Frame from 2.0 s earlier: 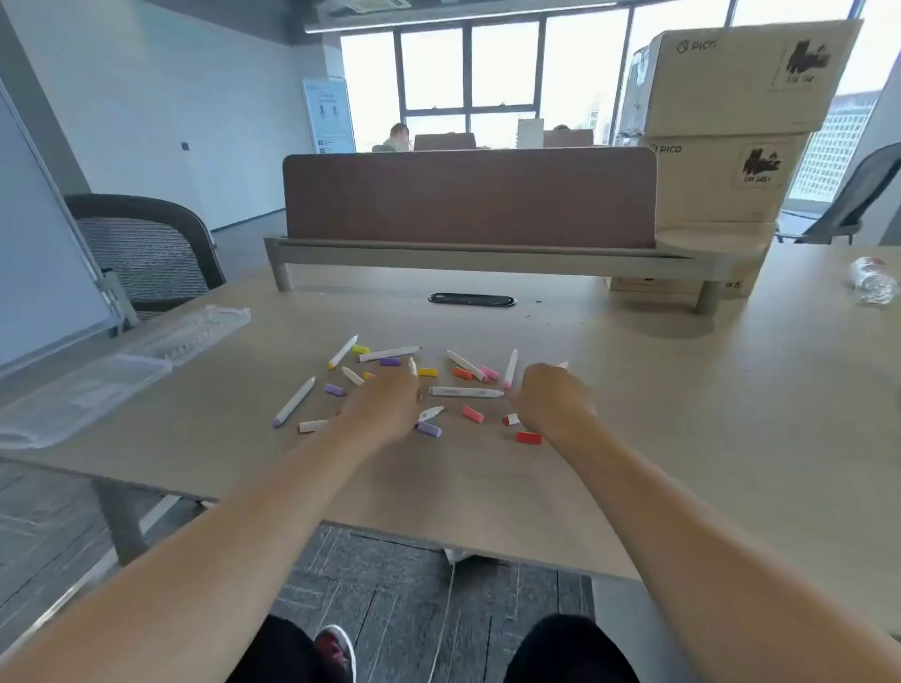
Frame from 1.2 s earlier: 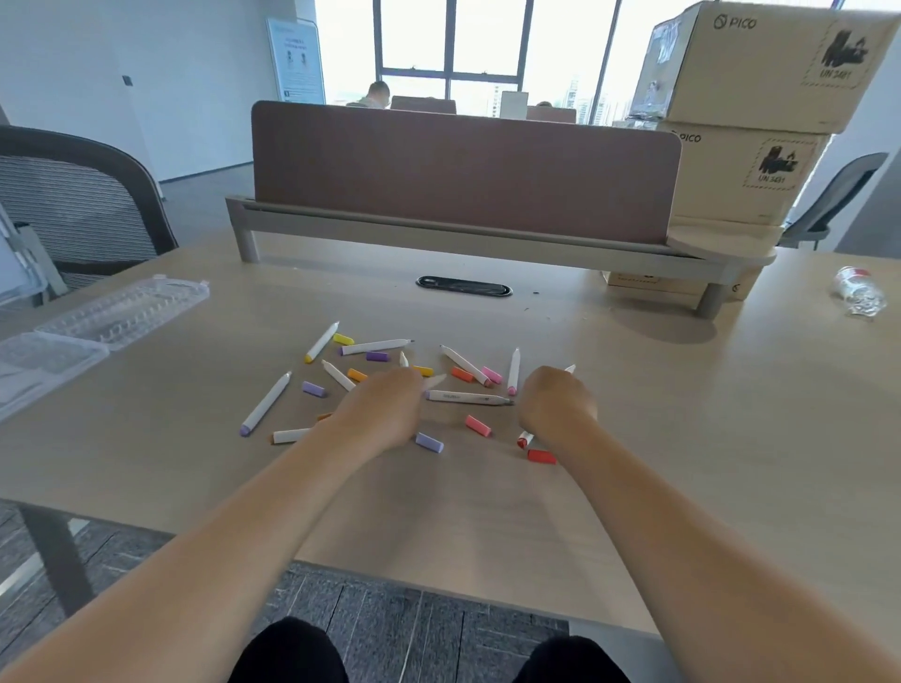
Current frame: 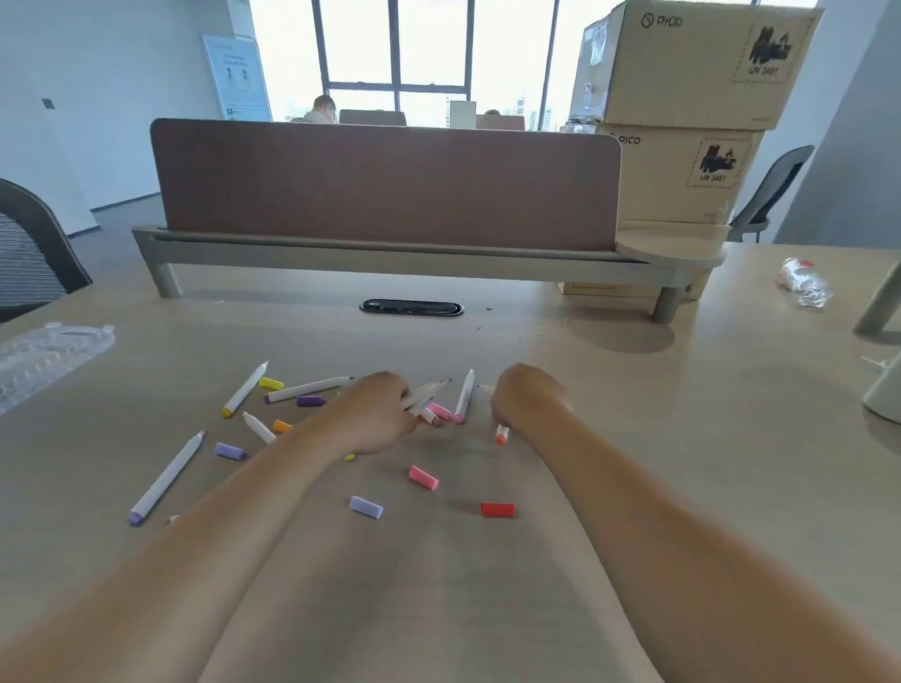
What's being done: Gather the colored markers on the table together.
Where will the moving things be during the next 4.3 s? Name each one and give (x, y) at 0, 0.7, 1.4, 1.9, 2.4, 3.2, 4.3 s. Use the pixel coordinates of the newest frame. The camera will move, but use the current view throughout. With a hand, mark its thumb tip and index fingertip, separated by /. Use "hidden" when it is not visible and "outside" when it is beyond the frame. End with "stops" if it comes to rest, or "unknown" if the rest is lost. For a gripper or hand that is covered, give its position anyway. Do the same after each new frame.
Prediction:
bunch of white markers: (421, 396) (407, 372) (426, 379) (357, 382) (255, 386) (291, 402) (253, 477)
bunch of white markers: (501, 420) (465, 394) (485, 396) (444, 375) (344, 389) (336, 409) (310, 422)
left hand: (407, 414)/(395, 419) (402, 391)/(396, 400) (424, 395)/(419, 387) (365, 381)/(354, 397) (237, 427)/(254, 361) (279, 423)/(279, 439) (227, 517)/(230, 469)
right hand: (511, 412)/(510, 412) (480, 386)/(472, 393) (494, 411)/(484, 404) (458, 399)/(457, 399) (363, 437)/(355, 438) (349, 432)/(354, 423) (329, 455)/(325, 460)

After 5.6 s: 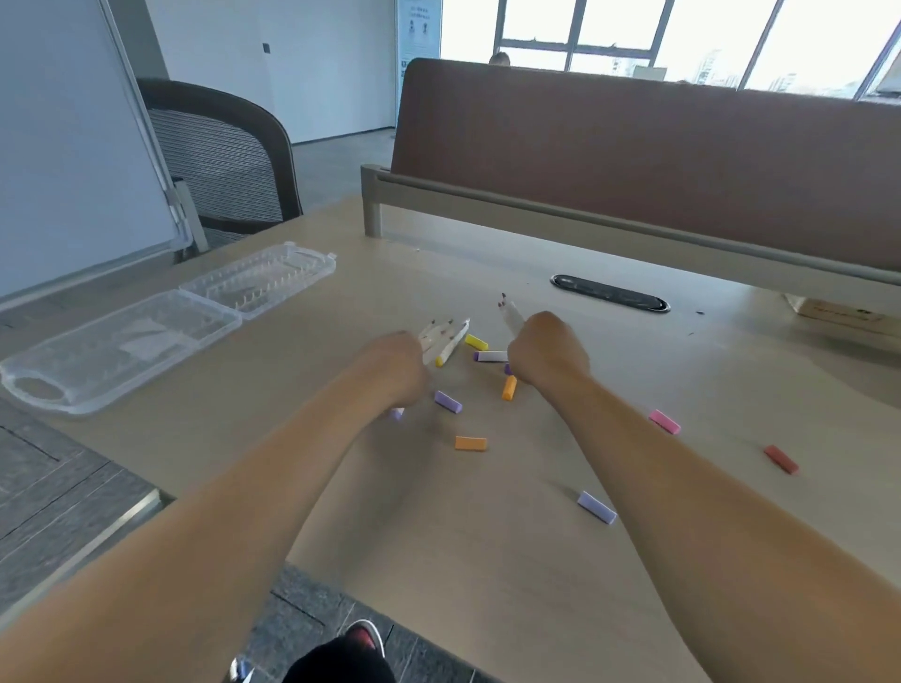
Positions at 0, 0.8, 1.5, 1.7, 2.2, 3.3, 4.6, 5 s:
bunch of white markers: (428, 342) (470, 322) (609, 366) (748, 418) outside outside outside outside
bunch of white markers: (514, 324) (513, 326) (674, 374) (807, 425) outside outside outside outside
left hand: (406, 371)/(407, 370) (438, 345)/(444, 345) (635, 387)/(626, 402) (778, 452)/(770, 469) outside outside (780, 479)/(783, 485) (801, 587)/(770, 546)
right hand: (521, 359)/(526, 354) (525, 356)/(523, 352) (693, 387)/(684, 392) (832, 448)/(827, 461) outside outside (788, 466)/(774, 443) (811, 511)/(807, 495)

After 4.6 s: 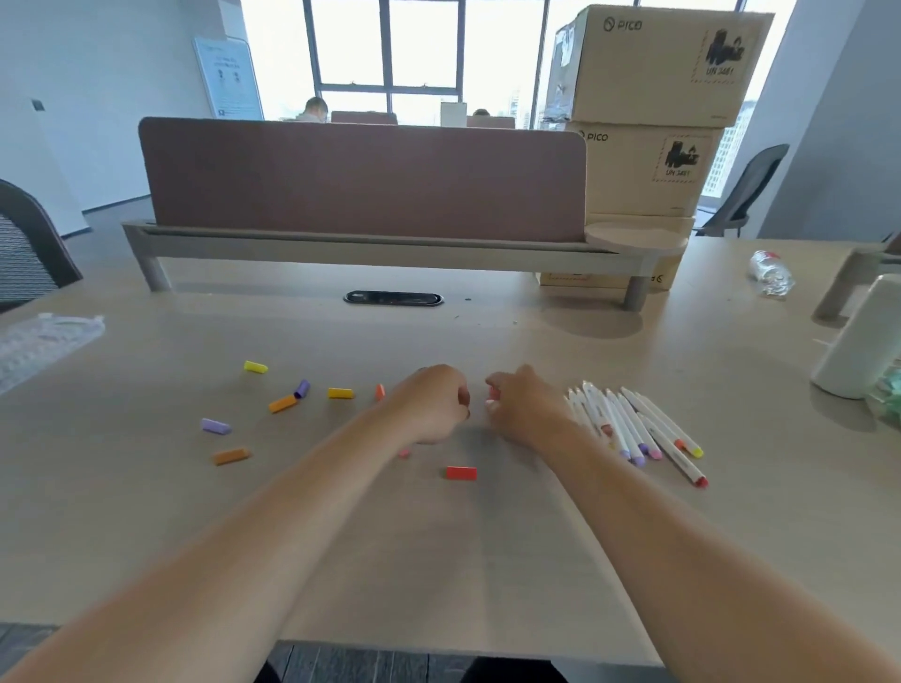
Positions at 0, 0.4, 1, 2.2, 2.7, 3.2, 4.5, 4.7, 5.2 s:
red-orange marker cap: (380, 391) (380, 391) (380, 391) (380, 391) (401, 394) (420, 394) hidden hidden hidden
left hand: (464, 406)/(469, 409) (483, 478)/(469, 457) (395, 428)/(408, 435) (342, 408)/(358, 408) (394, 391)/(375, 398) (372, 404)/(373, 387) (244, 427)/(239, 431) (242, 441)/(235, 436) (210, 423)/(224, 403)
right hand: (489, 397)/(488, 383) (503, 424)/(503, 413) (474, 430)/(468, 435) (420, 387)/(420, 380) (418, 385)/(420, 384) (432, 391)/(434, 385) (340, 396)/(337, 396) (329, 400)/(329, 397) (295, 398)/(286, 398)

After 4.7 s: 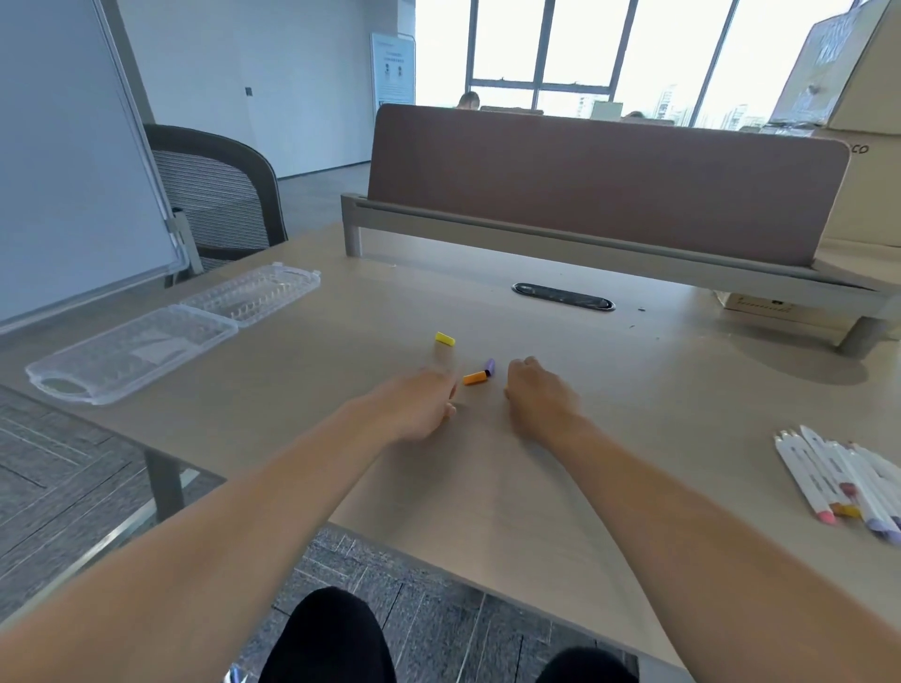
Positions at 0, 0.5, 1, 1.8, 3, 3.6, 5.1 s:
bright yellow marker cap: (445, 339) (445, 339) (445, 339) (445, 339) (449, 339) (466, 355) hidden
left hand: (449, 404)/(442, 398) (425, 382)/(434, 366) (429, 382)/(419, 385) (448, 374)/(450, 377) (430, 342)/(438, 330) (463, 353)/(454, 357) (893, 560)/(862, 518)
right hand: (522, 384)/(518, 381) (491, 375)/(480, 373) (488, 381)/(484, 380) (486, 353)/(494, 361) (477, 340)/(478, 339) (496, 348)/(496, 350) unknown

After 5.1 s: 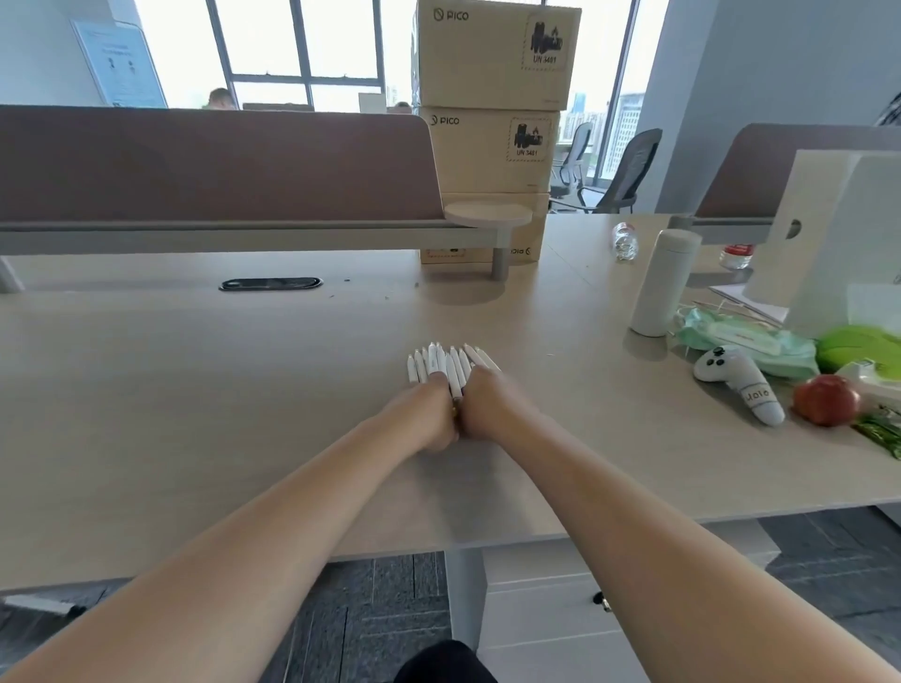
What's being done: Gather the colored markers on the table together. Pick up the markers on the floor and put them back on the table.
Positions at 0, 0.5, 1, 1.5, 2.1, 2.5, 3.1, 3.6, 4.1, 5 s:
bunch of white markers: (434, 368) (434, 368) (420, 373) (404, 390) hidden hidden hidden hidden hidden hidden
bunch of white markers: (474, 362) (474, 362) (437, 369) (454, 391) hidden hidden hidden hidden hidden hidden
left hand: (447, 417)/(436, 395) (441, 435)/(437, 392) (400, 390)/(400, 371) (144, 445)/(151, 439) unknown

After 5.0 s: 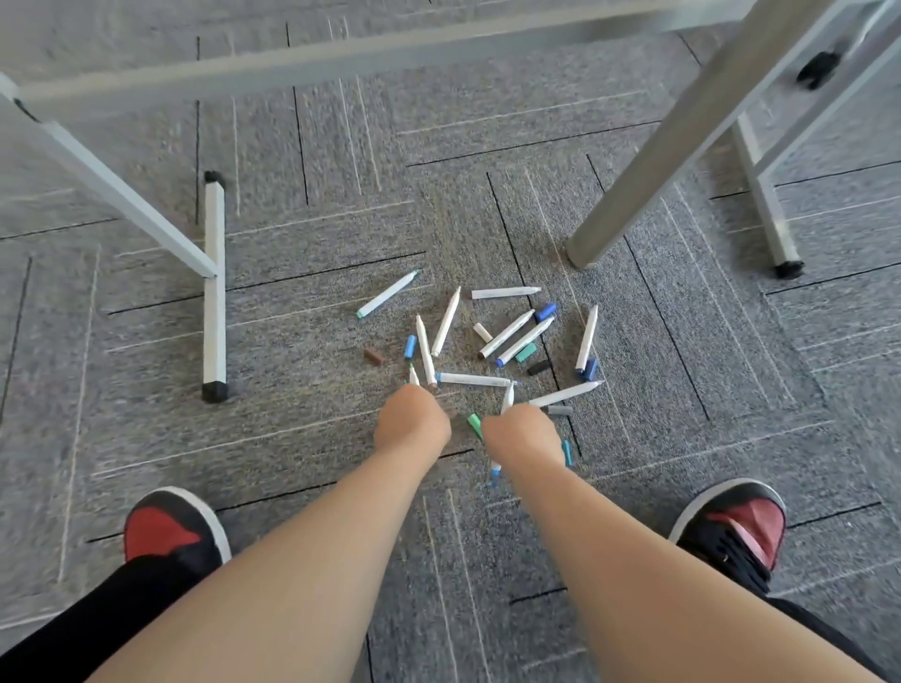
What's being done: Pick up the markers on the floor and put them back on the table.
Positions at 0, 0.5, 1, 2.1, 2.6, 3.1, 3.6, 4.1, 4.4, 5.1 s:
bunch of white markers: (414, 383) (416, 389) (458, 348) (520, 359) (550, 295) (551, 319) (524, 300) (533, 304) (498, 274) (464, 289)
bunch of white markers: (504, 415) (503, 384) (534, 374) (561, 376) (601, 318) (591, 324) (570, 295) (576, 288) (544, 280) (507, 286)
left hand: (419, 413)/(411, 406) (416, 414)/(416, 419) (451, 377)/(443, 379) (498, 367)/(492, 375) (524, 318)/(526, 310) (512, 335)/(519, 333) (499, 316)/(497, 313) (503, 321)/(508, 330) (499, 293)/(487, 300) (438, 314)/(446, 317)
right hand: (496, 422)/(497, 435) (495, 393)/(494, 404) (529, 390)/(519, 402) (565, 379)/(564, 391) (597, 337)/(604, 329) (586, 336)/(593, 342) (561, 303)/(563, 311) (565, 298)/(563, 308) (539, 289)/(538, 301) (510, 296)/(510, 300)

